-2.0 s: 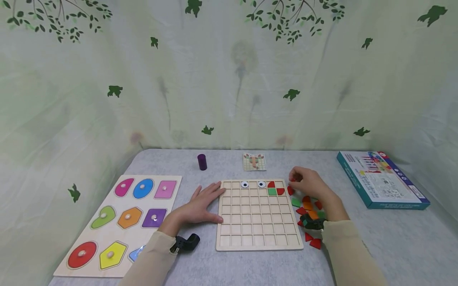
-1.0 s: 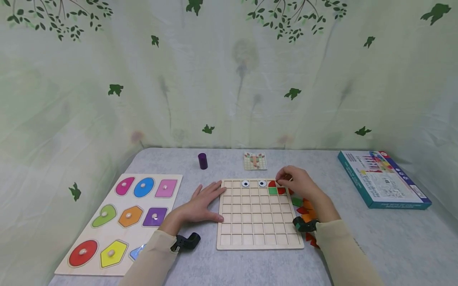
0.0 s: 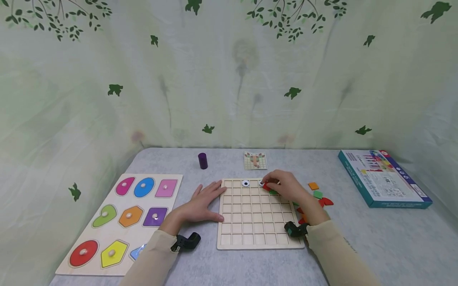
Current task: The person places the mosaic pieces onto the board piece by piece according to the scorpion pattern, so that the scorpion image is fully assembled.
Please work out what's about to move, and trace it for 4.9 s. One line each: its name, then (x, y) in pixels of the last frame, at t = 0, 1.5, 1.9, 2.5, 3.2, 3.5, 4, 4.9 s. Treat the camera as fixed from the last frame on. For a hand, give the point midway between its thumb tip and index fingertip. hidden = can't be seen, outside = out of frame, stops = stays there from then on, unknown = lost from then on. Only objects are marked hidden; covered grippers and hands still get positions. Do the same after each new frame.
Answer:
orange square tile: (313, 186) (313, 186) (313, 186) (313, 186) (313, 186) (312, 185) (308, 182) (289, 175)
right hand: (258, 184) (254, 188) (257, 185) (280, 178) (300, 183) (302, 186) (298, 183) (281, 175)

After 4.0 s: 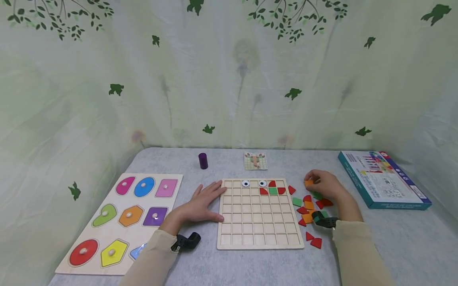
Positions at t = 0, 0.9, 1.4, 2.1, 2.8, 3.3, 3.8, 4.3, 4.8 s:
orange square tile: (308, 183) (290, 175) (279, 177) (262, 186) (256, 191) stops
right hand: (298, 184) (282, 175) (271, 176) (254, 186) (250, 191) (250, 190) (254, 188) (273, 182) (282, 187)

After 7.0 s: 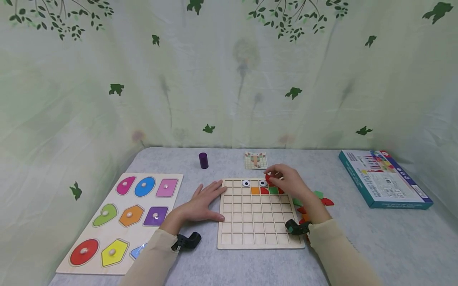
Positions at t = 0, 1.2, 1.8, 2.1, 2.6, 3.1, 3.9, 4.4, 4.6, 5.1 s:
red quarter-circle tile: (269, 180) (248, 188) stops
right hand: (260, 176) (240, 187) (240, 189) (240, 189) (240, 191) (242, 194) (266, 188) (284, 191) (290, 193) (294, 196)

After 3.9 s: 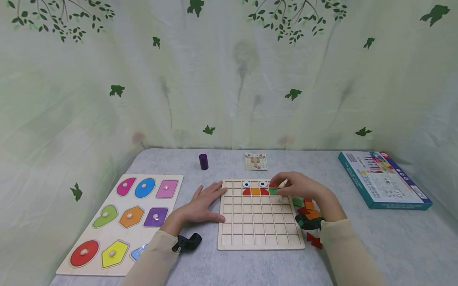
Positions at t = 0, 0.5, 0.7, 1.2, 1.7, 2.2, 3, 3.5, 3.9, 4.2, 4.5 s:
red quarter-circle tile: (307, 199) (307, 199) (307, 199) (306, 198) (299, 192) (297, 190) (284, 179) (262, 183) (248, 182) (242, 181) (239, 181)
right hand: (266, 189) (284, 192) (290, 194) (294, 197) (291, 192) (289, 190) (275, 180) (253, 182) (239, 182) (233, 180) (230, 179)

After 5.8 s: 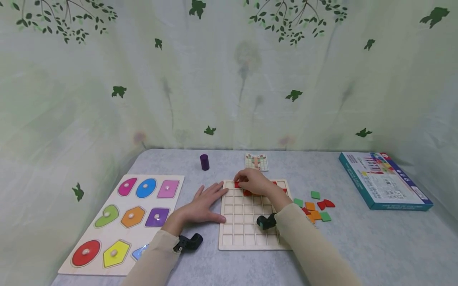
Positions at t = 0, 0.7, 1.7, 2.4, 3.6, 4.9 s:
red quarter-circle tile: (321, 206) (321, 206) (321, 206) (322, 205) (320, 194) (286, 185)
right hand: (229, 183) (247, 182) (297, 187) (314, 204) (308, 194) (275, 185)

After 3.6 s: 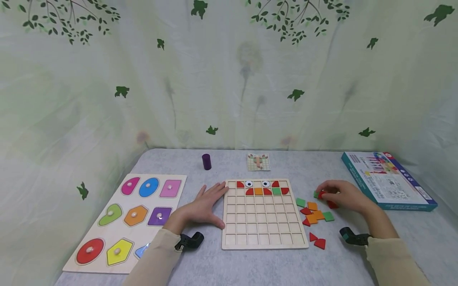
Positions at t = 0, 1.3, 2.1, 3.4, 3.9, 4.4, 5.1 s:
red quarter-circle tile: (322, 194) (288, 185) (255, 188) (232, 189) stops
right hand: (310, 194) (277, 185) (248, 187) (225, 186) (224, 187) (225, 189) (238, 188)

